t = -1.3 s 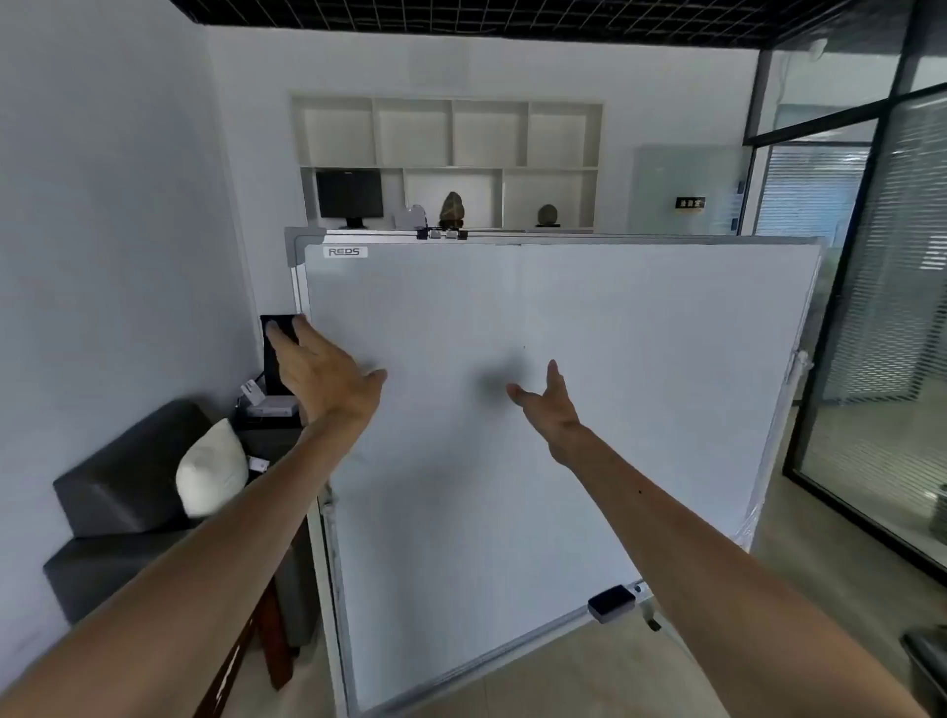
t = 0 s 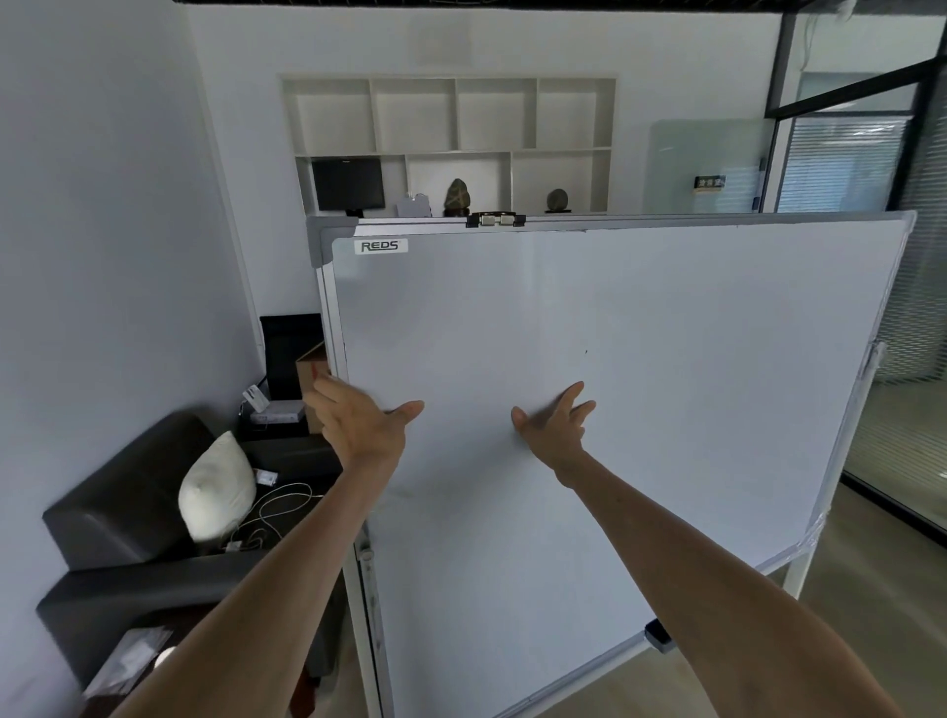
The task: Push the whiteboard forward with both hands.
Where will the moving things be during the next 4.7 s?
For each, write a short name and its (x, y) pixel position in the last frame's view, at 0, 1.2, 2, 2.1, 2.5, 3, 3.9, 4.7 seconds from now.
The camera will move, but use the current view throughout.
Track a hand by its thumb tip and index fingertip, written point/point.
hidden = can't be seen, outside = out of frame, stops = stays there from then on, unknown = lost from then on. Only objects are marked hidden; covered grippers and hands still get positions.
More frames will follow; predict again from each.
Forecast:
large whiteboard on a stand: (599, 441) (589, 378) (560, 347) (558, 343) (548, 333) (541, 320) (532, 304) (524, 293)
left hand: (421, 399)/(339, 380) (462, 343)/(403, 331) (460, 315)/(411, 303) (459, 313)/(408, 302) (460, 305)/(417, 294) (461, 295)/(429, 288) (464, 281)/(438, 276) (467, 273)/(443, 268)
right hand: (510, 407)/(576, 387) (522, 354)/(569, 341) (509, 328)/(547, 321) (508, 326)/(545, 319) (502, 315)/(536, 310) (499, 305)/(529, 300) (497, 291)/(522, 287) (495, 282)/(517, 279)

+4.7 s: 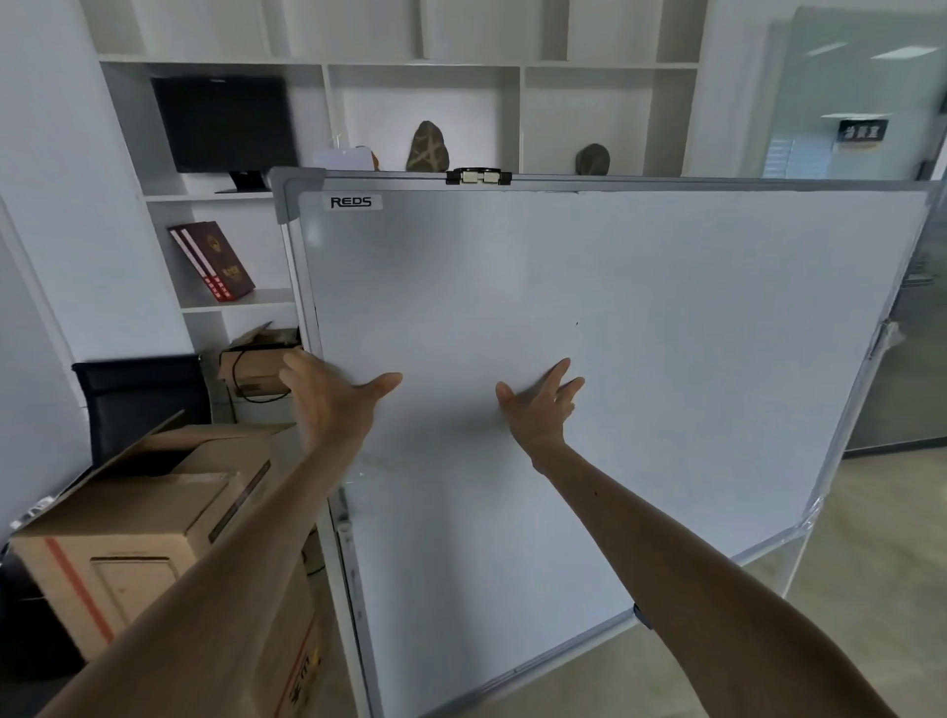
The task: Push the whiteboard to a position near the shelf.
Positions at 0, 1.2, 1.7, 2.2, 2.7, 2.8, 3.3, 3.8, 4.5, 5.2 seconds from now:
large whiteboard on a stand: (592, 416) (536, 329) (523, 311) (516, 300) (504, 293) (501, 293) (492, 291) (487, 286) (478, 284) (474, 283)
left hand: (401, 370)/(318, 350) (428, 298)/(380, 290) (430, 286)/(390, 280) (431, 276)/(395, 271) (427, 271)/(395, 266) (424, 270)/(394, 265) (414, 266)/(387, 261) (408, 262)/(380, 257) (400, 260)/(380, 253) (400, 256)/(375, 252)
right hand: (499, 380)/(565, 365) (485, 312)/(527, 305) (479, 297)/(515, 290) (476, 289)/(508, 283) (469, 283)/(500, 279) (466, 282)/(497, 278) (457, 278)/(487, 276) (449, 275)/(479, 275) (441, 272)/(470, 273) (440, 272)/(468, 272)

